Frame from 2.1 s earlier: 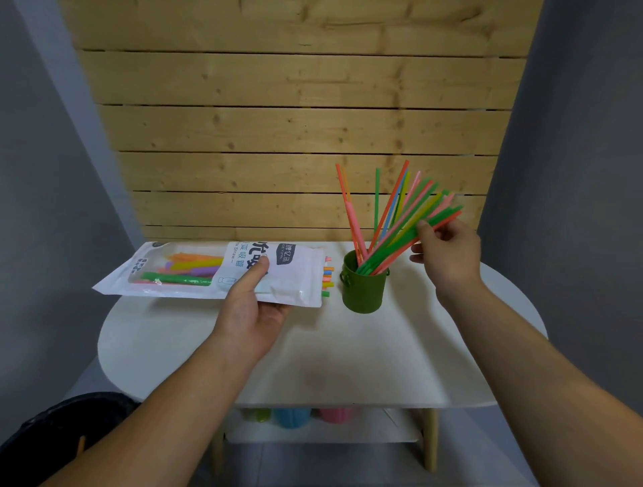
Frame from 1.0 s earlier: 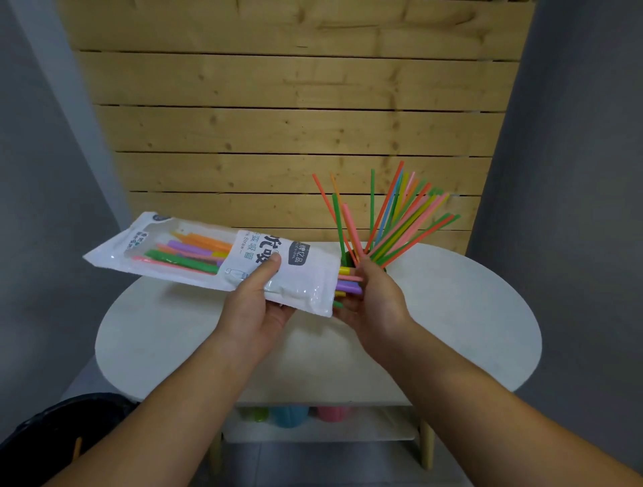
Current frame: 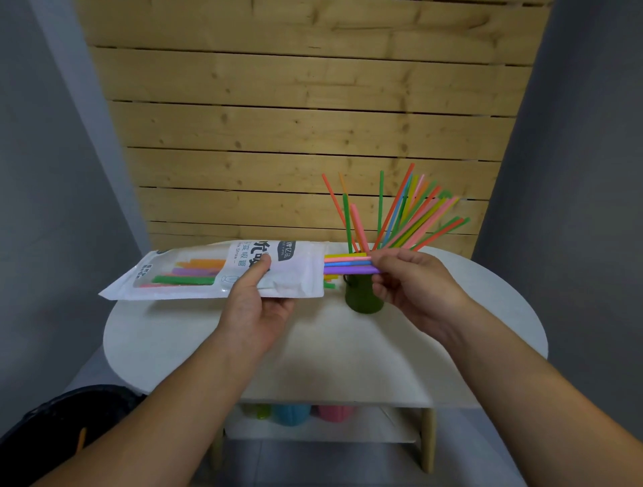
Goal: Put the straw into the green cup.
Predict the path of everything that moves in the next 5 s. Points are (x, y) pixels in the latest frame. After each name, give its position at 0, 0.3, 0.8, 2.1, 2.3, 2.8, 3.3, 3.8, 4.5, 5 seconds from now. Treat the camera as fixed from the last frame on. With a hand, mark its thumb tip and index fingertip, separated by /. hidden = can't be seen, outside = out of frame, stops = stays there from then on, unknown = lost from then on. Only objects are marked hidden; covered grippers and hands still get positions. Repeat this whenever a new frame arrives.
white plastic straw bag: (221, 270) (222, 268) (219, 269) (202, 272) (195, 271) (201, 273) (211, 271) (216, 270) (216, 268) (224, 259)
bunch of purple, blue and pink straws: (348, 265) (347, 272) (348, 264) (373, 248) (393, 245) (445, 244) (424, 250) (402, 241) (402, 247) (402, 247)
bunch of yellow and orange straws: (203, 264) (205, 258) (202, 260) (185, 268) (178, 269) (323, 260) (336, 265) (337, 268) (340, 266) (344, 274)
left hand: (279, 254)/(274, 247) (283, 255)/(276, 246) (280, 254)/(272, 246) (262, 252)/(256, 247) (257, 250)/(249, 245) (263, 257)/(254, 250) (274, 258)/(265, 250) (275, 259)/(270, 250) (277, 257)/(270, 247) (284, 254)/(280, 243)
right hand: (371, 259)/(363, 259) (366, 263)/(363, 264) (372, 256)/(369, 255) (409, 229)/(399, 237) (434, 226)/(424, 233) (491, 223)/(474, 233) (446, 220)/(439, 227) (403, 227)/(404, 232) (367, 271)/(370, 293) (344, 262)/(339, 267)

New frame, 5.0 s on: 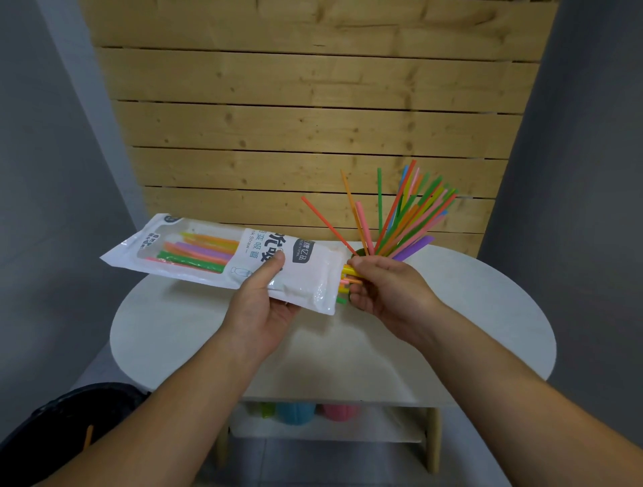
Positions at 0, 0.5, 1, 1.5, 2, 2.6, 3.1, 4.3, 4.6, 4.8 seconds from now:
white plastic straw bag: (230, 258) (226, 268) (226, 267) (228, 267) (225, 268) (226, 268) (202, 272) (237, 278) stops
bunch of yellow and orange straws: (350, 273) (350, 263) (355, 263) (361, 264) (369, 252) (370, 260) (402, 246) (489, 241) (467, 245) (440, 241)
bunch of pink, orange and yellow straws: hidden hidden hidden hidden hidden hidden (314, 269) (354, 293) stops
left hand: (290, 254)/(285, 242) (284, 255)/(277, 245) (283, 253)/(279, 245) (284, 252)/(282, 244) (281, 253)/(277, 245) (282, 253)/(278, 245) (264, 256)/(257, 248) (303, 268)/(293, 257) (302, 270)/(291, 259) (298, 269)/(287, 258)
right hand: (349, 261)/(345, 266) (367, 255)/(362, 253) (348, 256)/(345, 260) (332, 248)/(330, 253) (368, 240)/(360, 251) (350, 247)/(348, 250) (405, 234)/(396, 243) (490, 224)/(482, 228) (456, 228)/(454, 237) (427, 228)/(433, 253)

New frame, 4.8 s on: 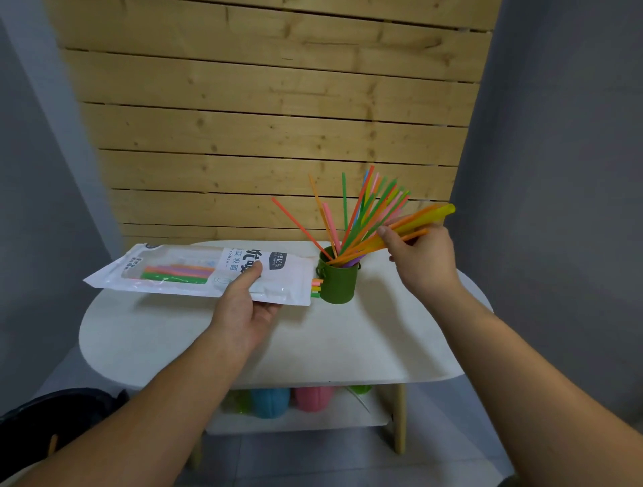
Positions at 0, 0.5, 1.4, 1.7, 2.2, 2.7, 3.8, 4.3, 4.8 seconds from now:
white plastic straw bag: (206, 272) (201, 271) (203, 269) (202, 270) (199, 269) (198, 269) (197, 269) (187, 263) (193, 259)
bunch of yellow and orange straws: (392, 235) (393, 229) (381, 229) (366, 237) (359, 233) (361, 232) (362, 229) (368, 238) (368, 238)
bunch of pink, orange and yellow straws: (316, 285) (312, 283) (312, 283) (310, 284) (307, 282) (307, 282) (307, 282) (302, 275) (307, 278)
left hand: (269, 263)/(258, 254) (264, 262)/(255, 253) (264, 260)/(253, 253) (262, 261)/(250, 254) (258, 259)/(247, 251) (257, 261)/(247, 251) (258, 259)/(248, 250) (250, 253)/(242, 243) (257, 251)/(249, 241)
right hand: (381, 224)/(387, 245) (386, 220)/(385, 235) (376, 221)/(375, 239) (354, 227)/(357, 234) (349, 226)/(358, 240) (342, 235)/(347, 238) (356, 233)/(361, 236) (333, 263)/(335, 288) (302, 273)/(301, 275)

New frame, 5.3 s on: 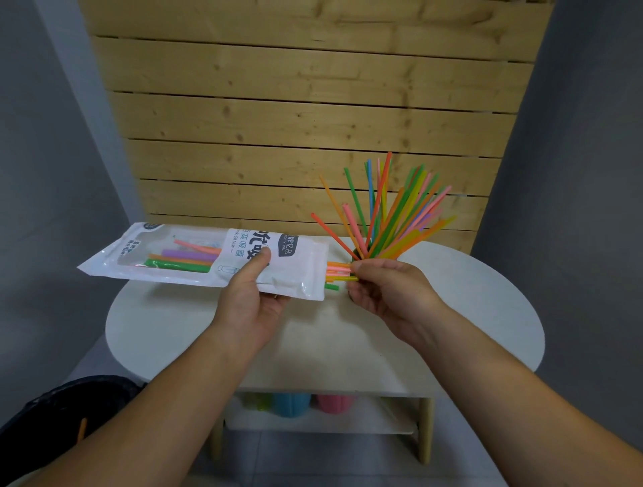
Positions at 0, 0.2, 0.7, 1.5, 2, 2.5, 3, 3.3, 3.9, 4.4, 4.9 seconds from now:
white plastic straw bag: (212, 258) (215, 259) (208, 261) (207, 264) (201, 265) (204, 265) (192, 269) (192, 270) (222, 268) stops
bunch of pink, orange and yellow straws: (341, 271) (338, 274) (337, 263) (335, 257) (349, 247) (366, 243) (399, 244) (463, 260) (476, 278) (463, 242) (440, 242)
bunch of orange and green straws: hidden hidden (326, 280) (322, 276) (326, 263) (327, 266) (316, 266) (318, 270) (349, 287) stops
bunch of purple and green straws: hidden hidden (182, 267) (185, 265) (180, 266) (183, 269) (170, 274) (171, 274) (202, 268) stops
left hand: (276, 249)/(270, 237) (279, 248)/(270, 236) (271, 248)/(265, 238) (268, 247)/(262, 240) (261, 246)/(253, 241) (264, 249)/(259, 243) (254, 252)/(248, 244) (256, 253)/(249, 246) (286, 261)/(279, 250) stops
right hand: (350, 266)/(349, 267) (341, 265)/(340, 268) (359, 247)/(354, 253) (357, 238)/(341, 243) (395, 225)/(376, 231) (418, 218)/(400, 221) (460, 217)/(435, 221) (502, 218)/(476, 226) (464, 226)/(455, 235) (475, 190)/(463, 228) (443, 195)/(442, 217)

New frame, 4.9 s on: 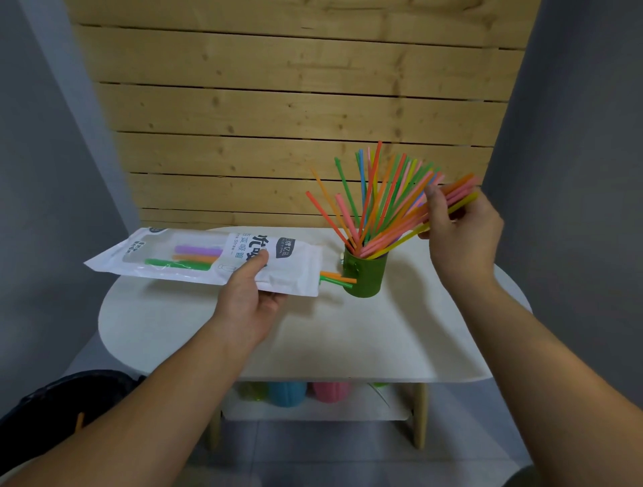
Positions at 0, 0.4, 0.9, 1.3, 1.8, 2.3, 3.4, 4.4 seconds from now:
white plastic straw bag: (213, 258) (214, 259) (213, 258) (206, 257) (207, 255) (197, 254) (191, 258) (202, 256)
bunch of pink, orange and yellow straws: (419, 219) (404, 222) (399, 225) (406, 226) (406, 226) (406, 226) (406, 226) hidden
bunch of orange and green straws: (338, 279) (338, 281) (337, 280) (333, 275) (325, 272) (335, 260) (387, 239) (431, 224)
bunch of purple and green straws: (190, 257) (191, 258) (189, 255) (182, 255) (183, 253) (172, 256) (166, 265) (175, 260)
left hand: (275, 252)/(267, 244) (277, 251)/(267, 243) (275, 251)/(267, 242) (269, 247)/(263, 239) (271, 246)/(266, 237) (265, 247)/(258, 238) (253, 244)/(248, 237) (266, 248)/(260, 238)
right hand: (432, 182)/(431, 204) (411, 201)/(411, 211) (412, 208)/(410, 215) (385, 241)/(409, 249) (332, 268)/(330, 268) (352, 253)/(357, 254) (408, 222)/(387, 227) (433, 209)/(430, 235)

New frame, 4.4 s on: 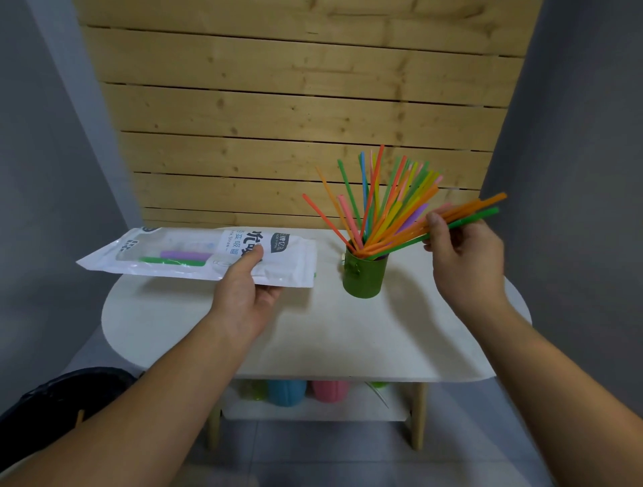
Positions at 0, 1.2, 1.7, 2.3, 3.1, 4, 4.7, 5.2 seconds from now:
white plastic straw bag: (206, 255) (211, 249) (215, 225) (203, 207) (200, 243) (198, 253) (209, 255) (211, 255)
bunch of orange and green straws: (432, 226) (403, 229) (406, 219) stops
bunch of purple and green straws: (180, 258) (182, 252) (194, 222) (211, 228) (335, 259) (364, 241) (444, 227) (450, 231)
left hand: (269, 247)/(263, 238) (274, 244)/(264, 232) (290, 247)/(284, 230) (284, 244)/(275, 224) (264, 240)/(260, 230) (258, 244)/(256, 237) (269, 249)/(265, 241) (272, 250)/(268, 243)
right hand: (433, 212)/(430, 236) (378, 241)/(393, 237) (352, 261)/(312, 268) (329, 263)/(313, 271) (323, 254)/(318, 260) (376, 229)/(368, 235) (465, 218)/(457, 222) (468, 221)/(457, 223)

